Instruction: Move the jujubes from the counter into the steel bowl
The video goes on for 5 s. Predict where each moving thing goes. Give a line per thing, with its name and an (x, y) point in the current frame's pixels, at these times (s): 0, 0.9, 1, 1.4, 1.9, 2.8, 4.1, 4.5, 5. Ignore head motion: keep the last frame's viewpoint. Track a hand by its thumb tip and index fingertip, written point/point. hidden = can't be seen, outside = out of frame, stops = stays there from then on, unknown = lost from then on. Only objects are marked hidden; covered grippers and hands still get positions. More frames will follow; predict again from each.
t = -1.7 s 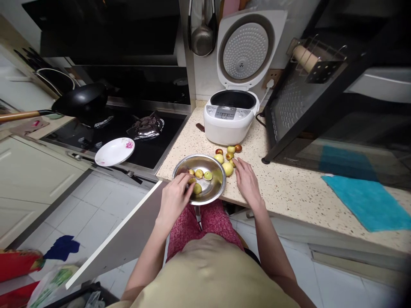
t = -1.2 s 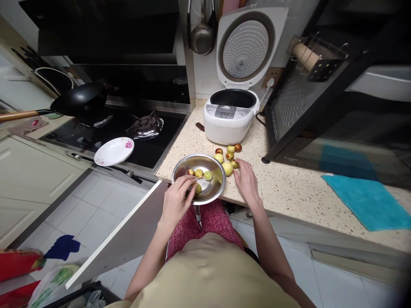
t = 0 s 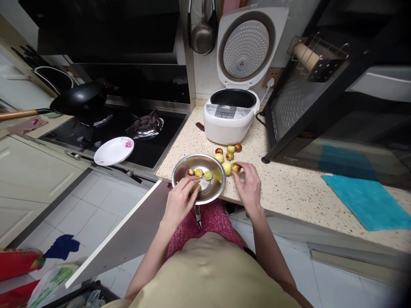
brown and yellow mottled jujube: (236, 168) (201, 186) (201, 186) (199, 184) (201, 181) (206, 184) stops
red-brown jujube: (238, 147) (238, 147) (238, 147) (238, 147) (238, 147) (238, 147) (237, 149) (241, 156) (236, 162)
left hand: (198, 188)/(203, 183) (205, 191)/(207, 179) (204, 190)/(206, 179) (202, 188)/(204, 179) (203, 186)/(204, 179) (204, 188)/(205, 180) (205, 197)/(210, 192) (204, 198)/(209, 194) (197, 193)/(201, 189)
right hand: (236, 170)/(234, 164) (209, 191)/(198, 183) (209, 191)/(199, 182) (209, 190)/(200, 182) (214, 186)/(207, 181) (220, 182)/(213, 179) (241, 157)/(234, 145) (241, 159)/(236, 153) (235, 166)/(232, 155)

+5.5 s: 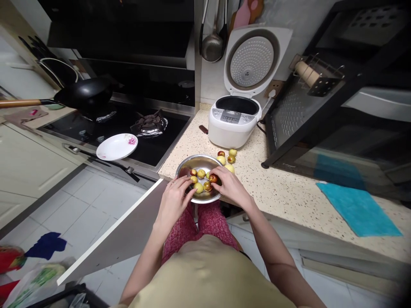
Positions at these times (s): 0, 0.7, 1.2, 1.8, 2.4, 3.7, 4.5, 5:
brown-speckled green jujube: (231, 159) (231, 159) (231, 159) (236, 163) (215, 171) (207, 172) stops
left hand: (195, 189)/(196, 182) (198, 190)/(198, 182) (198, 190)/(199, 182) (198, 190)/(199, 182) (196, 189)/(197, 181) (202, 192)/(205, 186) (202, 195)/(204, 187) (195, 193)/(197, 183)
right hand: (214, 182)/(208, 177) (215, 182)/(207, 178) (241, 162)/(231, 157) (236, 165)/(232, 161) (214, 174)/(209, 167) (215, 168)/(210, 167) (235, 160)/(231, 154) (234, 159)/(232, 154)

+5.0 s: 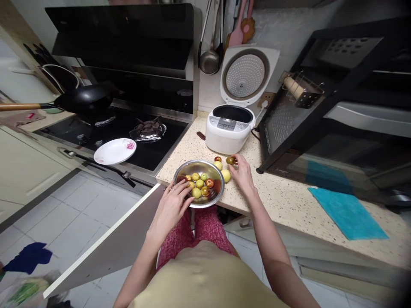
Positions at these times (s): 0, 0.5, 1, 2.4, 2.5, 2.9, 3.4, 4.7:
small green jujube: (231, 160) (193, 189) (187, 190) hidden hidden hidden hidden hidden
dark red and yellow jujube: (218, 159) (218, 159) (218, 159) (226, 160) (221, 166) (203, 183) (201, 185) (197, 187)
left hand: (192, 197)/(194, 187) (185, 192)/(187, 185) (181, 191)/(184, 186) (192, 196)/(194, 188) (193, 196)/(195, 188) (192, 196)/(195, 188) (192, 196)/(195, 188) (193, 193)/(196, 184)
right hand: (230, 164)/(228, 159) (193, 194)/(186, 187) (189, 192)/(184, 189) (226, 164)/(223, 160) (222, 170)/(219, 165) (205, 188)/(199, 183) (200, 188)/(196, 183) (213, 183)/(206, 180)

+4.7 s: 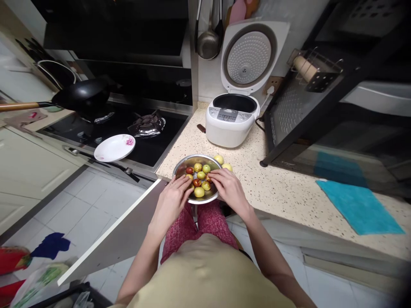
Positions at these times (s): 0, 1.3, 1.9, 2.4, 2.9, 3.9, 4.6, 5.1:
pale yellow-green jujube: (218, 159) hidden (221, 158) (212, 150) (195, 172) (195, 171) (194, 171) (227, 165)
large pale yellow jujube: (227, 168) (227, 168) (227, 168) (227, 168) (227, 168) (221, 171) (202, 182) (228, 152)
left hand: (192, 189)/(195, 180) (223, 161)/(219, 157) (220, 164)/(222, 158) (213, 156)/(218, 150) (197, 177)/(201, 168) (194, 185)/(197, 172) (192, 185)/(196, 172) (189, 183)/(190, 168)
right hand: (213, 178)/(206, 176) (236, 181)/(230, 173) (237, 182)/(230, 174) (237, 182)/(230, 175) (237, 180)/(232, 171) (218, 176)/(221, 165) (201, 189)/(199, 175) (221, 177)/(221, 170)

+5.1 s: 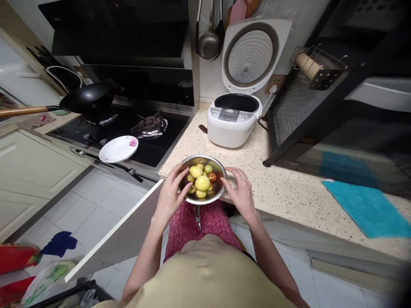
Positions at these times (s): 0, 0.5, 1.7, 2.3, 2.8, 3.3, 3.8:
steel bowl: (202, 179) (202, 179) (249, 169) (247, 163) (253, 160) (261, 161) (275, 169)
left hand: (190, 184)/(191, 168) (194, 184)/(185, 163) (243, 177)/(232, 155) (238, 172)/(227, 153) (243, 179)/(227, 152) stops
right hand: (223, 177)/(223, 171) (223, 177)/(223, 177) (268, 168)/(275, 177) (264, 154)/(271, 161) (269, 150)/(274, 157) (273, 152)/(277, 158) (294, 166)/(299, 175)

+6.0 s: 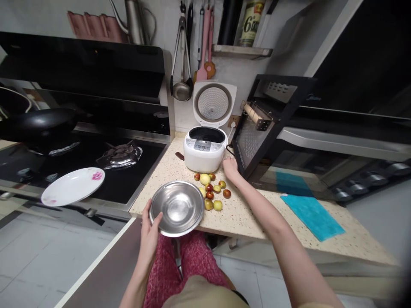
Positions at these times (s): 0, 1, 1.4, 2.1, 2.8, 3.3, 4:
brown-speckled green jujube: hidden (185, 205) (180, 214) stops
round light green jujube: (218, 205) (218, 205) (219, 205) (220, 203) (189, 212) (191, 208) (191, 208)
left hand: (159, 210)/(151, 199) (174, 219)/(167, 199) (174, 219)/(168, 199) (176, 221)/(172, 200) stops
right hand: (219, 165)/(220, 161) (190, 208)/(183, 206) (209, 199)/(205, 195) (217, 206)/(218, 198) (193, 215)/(186, 212) (217, 195)/(214, 190) (221, 197)/(222, 192)

